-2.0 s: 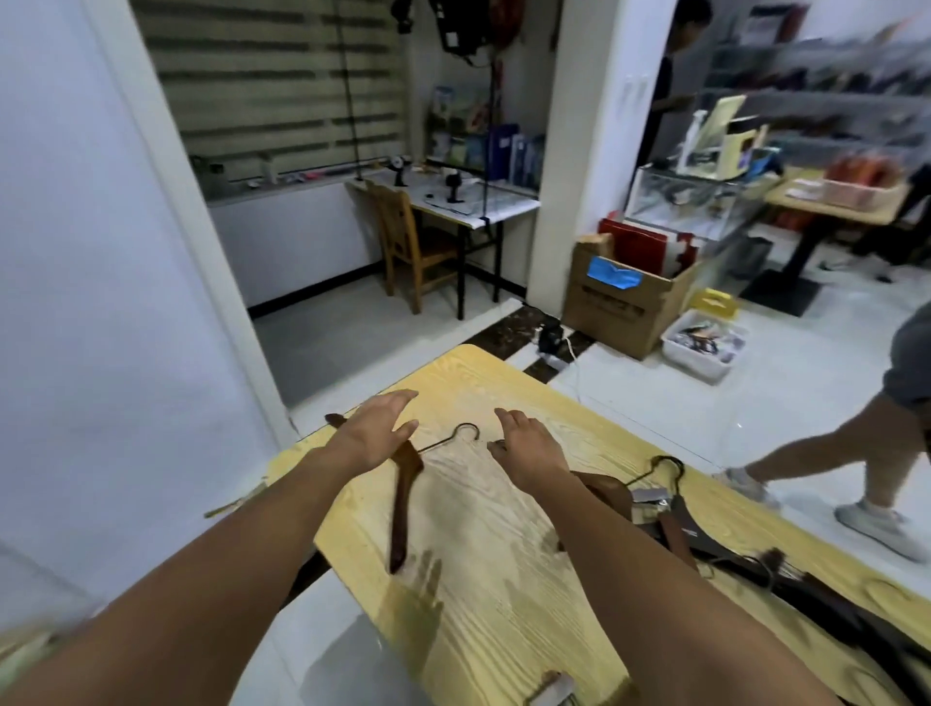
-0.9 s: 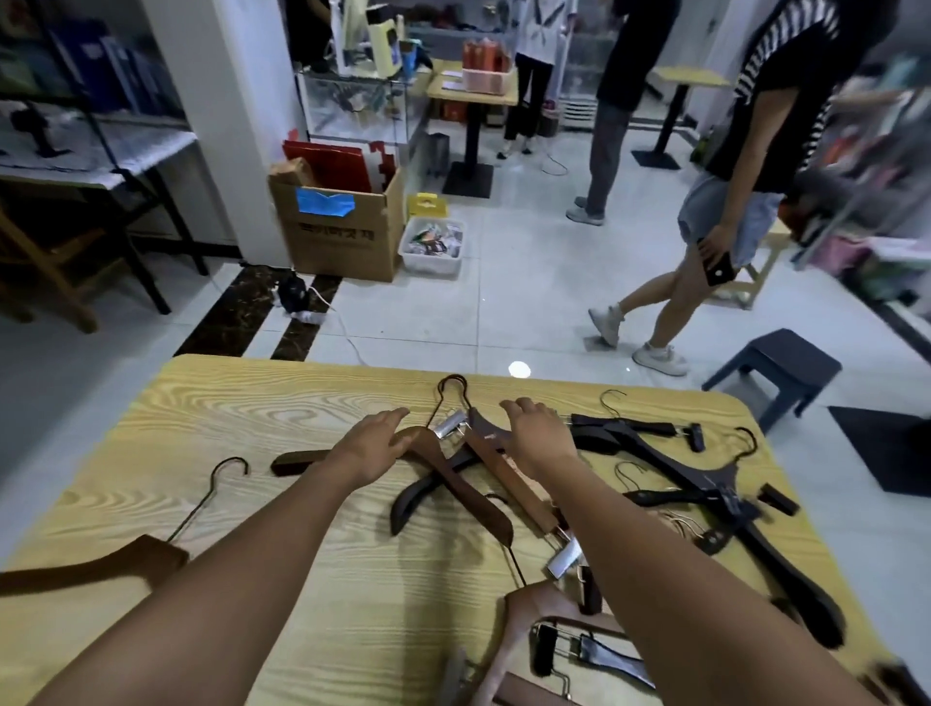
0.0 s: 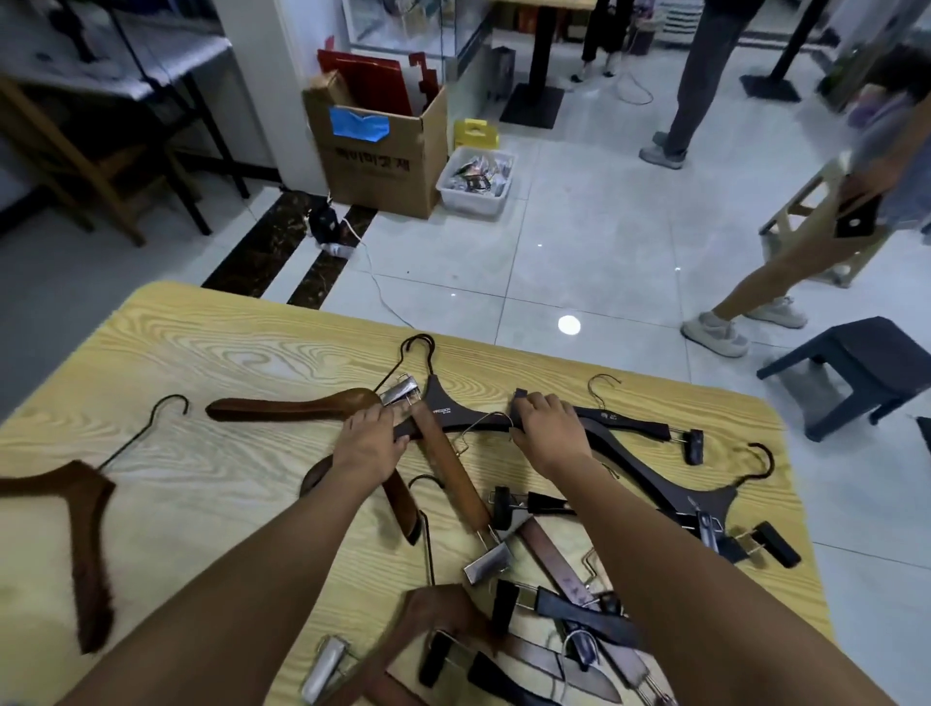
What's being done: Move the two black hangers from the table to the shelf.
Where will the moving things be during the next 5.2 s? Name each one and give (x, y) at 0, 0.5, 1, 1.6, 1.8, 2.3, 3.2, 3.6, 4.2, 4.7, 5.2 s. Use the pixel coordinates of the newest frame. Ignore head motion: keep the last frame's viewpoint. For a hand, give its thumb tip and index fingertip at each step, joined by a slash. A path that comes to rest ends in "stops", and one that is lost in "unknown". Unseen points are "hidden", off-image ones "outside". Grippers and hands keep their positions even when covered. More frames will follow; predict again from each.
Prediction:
rounded brown wooden hanger: (356, 403) (358, 405) (328, 386) (284, 425) (287, 426) (281, 432) stops
wide black plastic hanger: (442, 409) (442, 409) (442, 409) (442, 409) (442, 409) (442, 409) (439, 410) (439, 413) (456, 356) (539, 353) (711, 403)
wooden bar hanger with metal clips: (449, 469) (449, 469) (449, 469) (449, 469) (449, 469) (449, 469) (442, 483) (430, 501) (426, 509) (435, 515) (435, 515)
left hand: (407, 431)/(389, 403) (401, 458)/(362, 419) (337, 449)/(310, 408) (269, 502)/(259, 470) (283, 489)/(270, 446) (437, 445)/(451, 406) (429, 473)/(451, 449) (420, 497)/(441, 469) (415, 501)/(433, 476) (486, 461)/(497, 439) (616, 470)/(639, 443)
right hand: (510, 423)/(514, 404) (500, 424)/(504, 407) (496, 425)/(495, 404) (487, 440)/(490, 422) (500, 437)/(501, 417) (531, 431)/(532, 407) (506, 421)/(525, 420) (519, 428)/(511, 417) (504, 394)/(523, 403) (592, 412)/(611, 433) (775, 482)/(789, 506)

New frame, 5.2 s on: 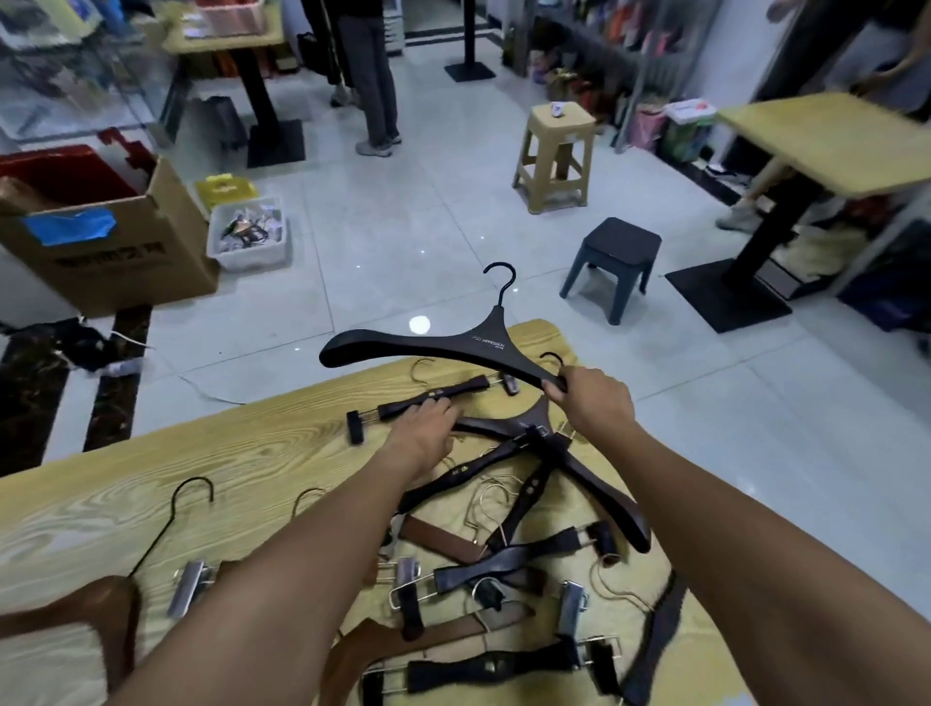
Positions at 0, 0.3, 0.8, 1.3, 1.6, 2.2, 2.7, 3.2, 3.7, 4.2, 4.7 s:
wide black plastic hanger: (489, 342) (503, 342) (502, 344) (514, 315) (509, 302) (479, 275) (436, 254) (322, 277) (101, 389) outside hidden
wide black plastic hanger: (529, 424) (529, 424) (532, 421) (522, 388) (516, 363) (463, 327) (435, 322) (355, 354) (167, 485) outside hidden
left hand: (449, 434)/(458, 402) (467, 427)/(472, 397) (483, 424)/(470, 419) (466, 393)/(457, 385) (436, 378)/(445, 354) (386, 342)/(385, 315) (363, 337)/(350, 327) (284, 389)/(265, 380) (67, 557)/(27, 547) outside unknown
right hand: (549, 377)/(567, 388) (559, 373)/(576, 383) (558, 373)/(577, 385) (574, 352)/(592, 360) (571, 341)/(591, 349) (548, 316)/(573, 324) (515, 295)/(541, 306) (413, 300)/(444, 307) (227, 389)/(271, 386) outside unknown

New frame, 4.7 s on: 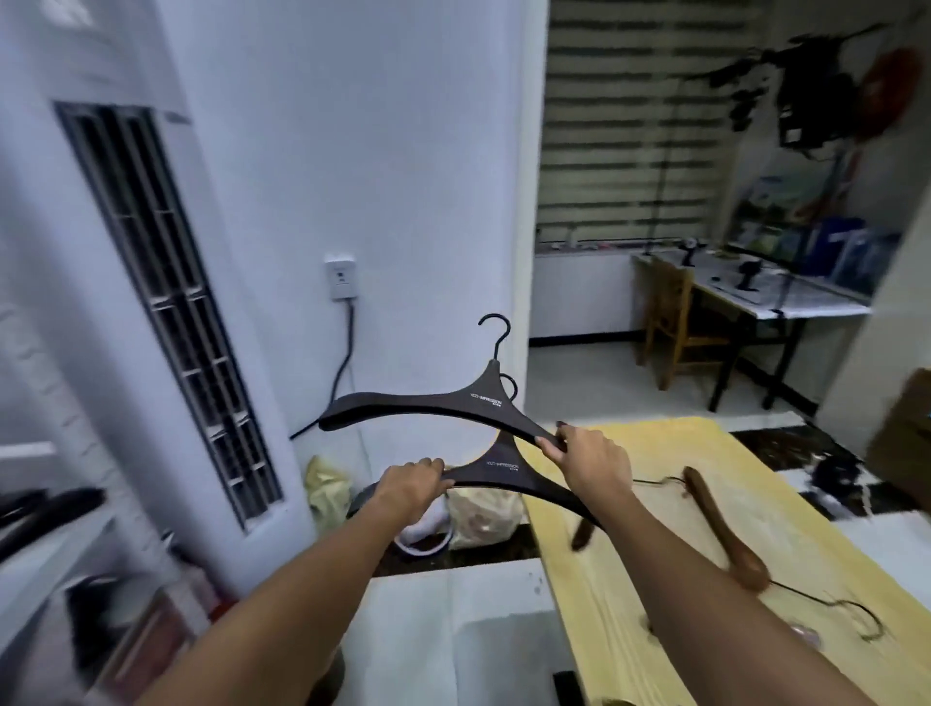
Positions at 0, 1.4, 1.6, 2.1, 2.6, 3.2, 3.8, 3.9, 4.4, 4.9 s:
wide black plastic hanger: (486, 399) outside outside outside outside outside outside outside outside outside
wide black plastic hanger: (502, 464) outside outside outside outside outside outside outside outside outside
left hand: (449, 477)/(430, 471) outside outside unknown
right hand: (538, 434)/(562, 446) outside outside outside outside outside outside outside outside outside

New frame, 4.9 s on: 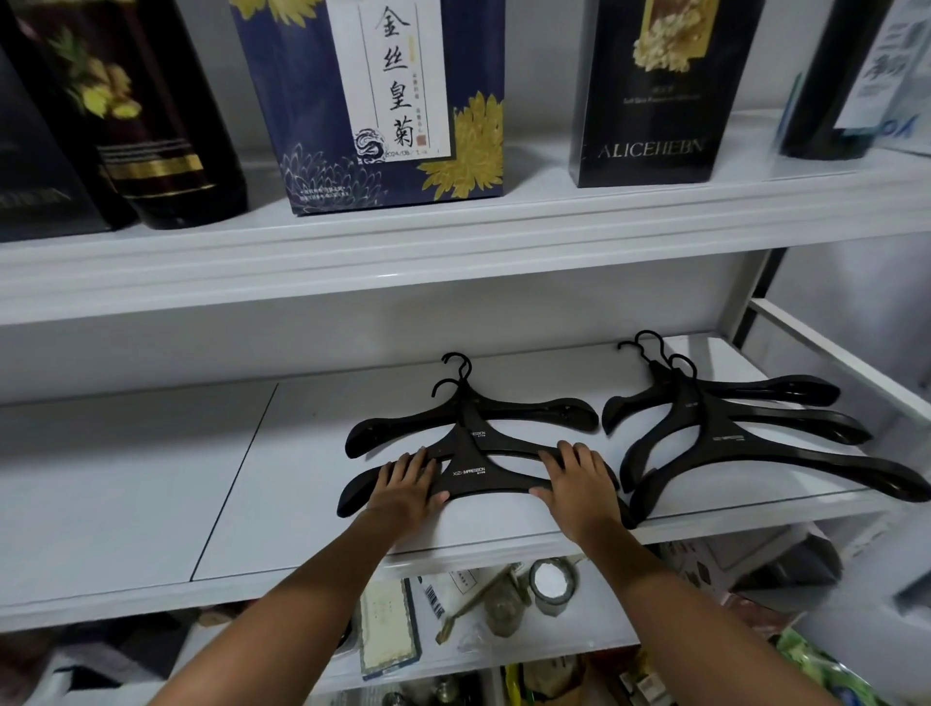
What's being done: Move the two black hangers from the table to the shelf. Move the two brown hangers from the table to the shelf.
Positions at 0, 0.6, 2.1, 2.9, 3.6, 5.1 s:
left hand: (445, 488)/(432, 453) (465, 441)/(458, 409) outside unknown
right hand: (529, 481)/(543, 443) (551, 439)/(563, 403) unknown

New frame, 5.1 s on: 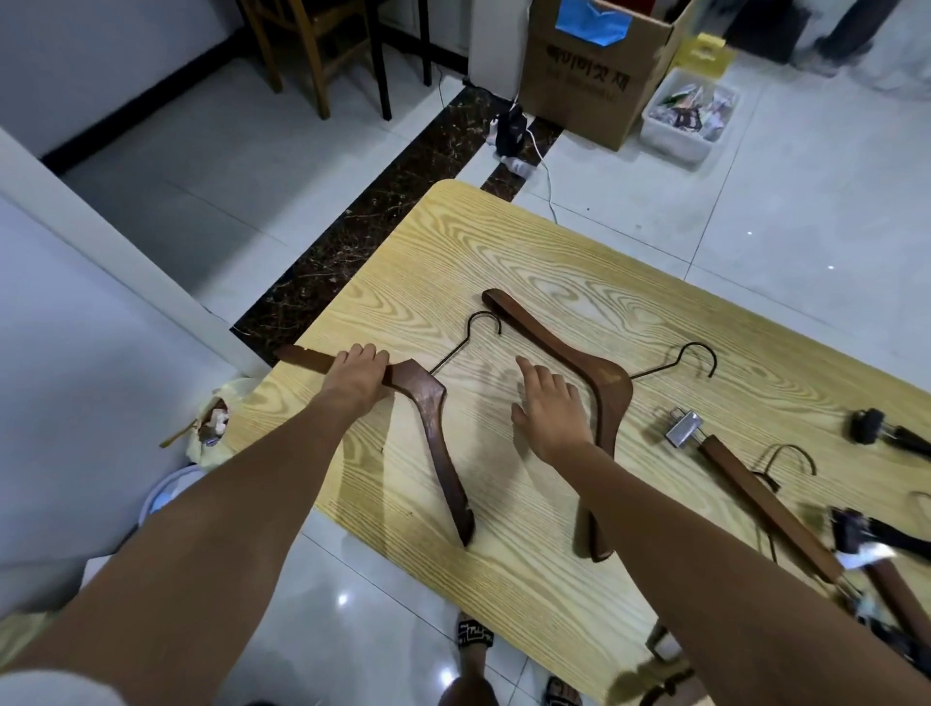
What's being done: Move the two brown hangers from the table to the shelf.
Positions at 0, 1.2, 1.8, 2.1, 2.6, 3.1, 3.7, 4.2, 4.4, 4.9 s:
notched dark brown wooden hanger: (419, 384) (423, 401) (420, 411) (410, 422) (396, 456) (385, 559) outside hidden hidden hidden
rounded brown wooden hanger: (610, 383) (609, 384) (611, 369) (611, 337) (524, 308) (374, 391) outside hidden hidden hidden
left hand: (389, 385)/(381, 357) (400, 405)/(381, 387) (395, 410)/(379, 400) (385, 424)/(378, 395) (366, 475)/(344, 431) (356, 595)/(312, 548) outside unknown
right hand: (515, 398)/(524, 352) (604, 441)/(640, 412) (612, 424)/(629, 408) (607, 390)/(627, 393) (543, 362)/(562, 360) (453, 442)/(459, 386) outside unknown

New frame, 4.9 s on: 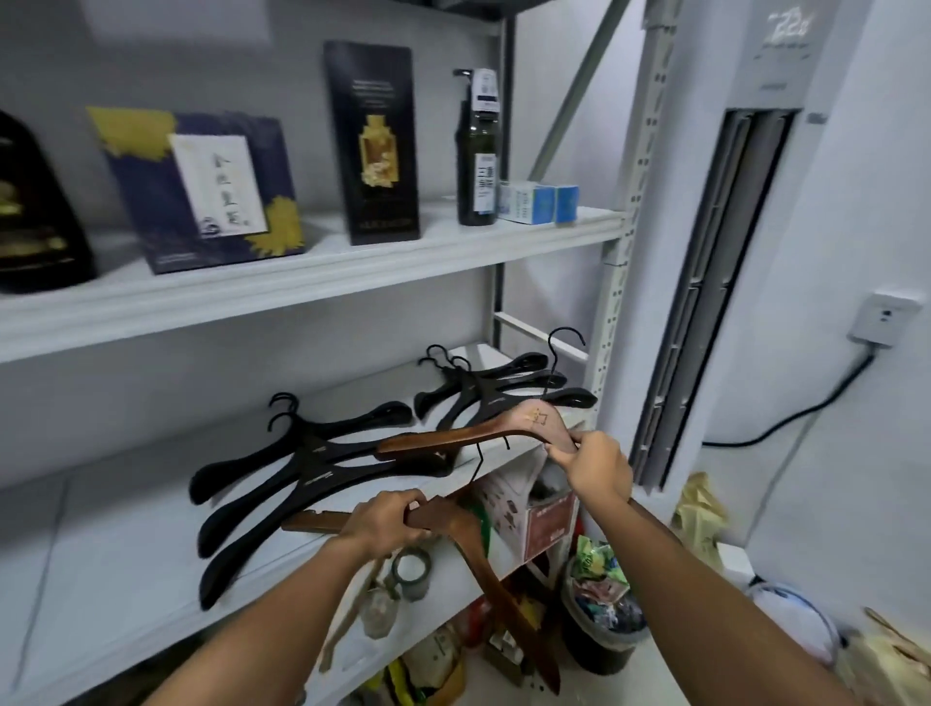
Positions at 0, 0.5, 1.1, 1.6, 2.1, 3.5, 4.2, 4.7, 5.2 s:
notched dark brown wooden hanger: (452, 518) (331, 573) (201, 589) (83, 561) outside (48, 522) (26, 521) outside (17, 524)
rounded brown wooden hanger: (534, 419) (428, 434) (298, 437) (197, 424) (83, 439) (117, 429) (110, 433) (28, 511) (26, 543)
left hand: (435, 527)/(431, 504) (306, 597)/(303, 566) (164, 622)/(159, 595) (29, 593)/(26, 573) outside (19, 535)/outside outside outside outside
right hand: (549, 446)/(563, 450) (443, 457)/(458, 461) (311, 459)/(331, 462) (206, 449)/(229, 457) (95, 465)/(122, 468) (114, 435)/(140, 445) (123, 447)/(154, 464) (50, 521)/(77, 521) (46, 553)/(73, 545)

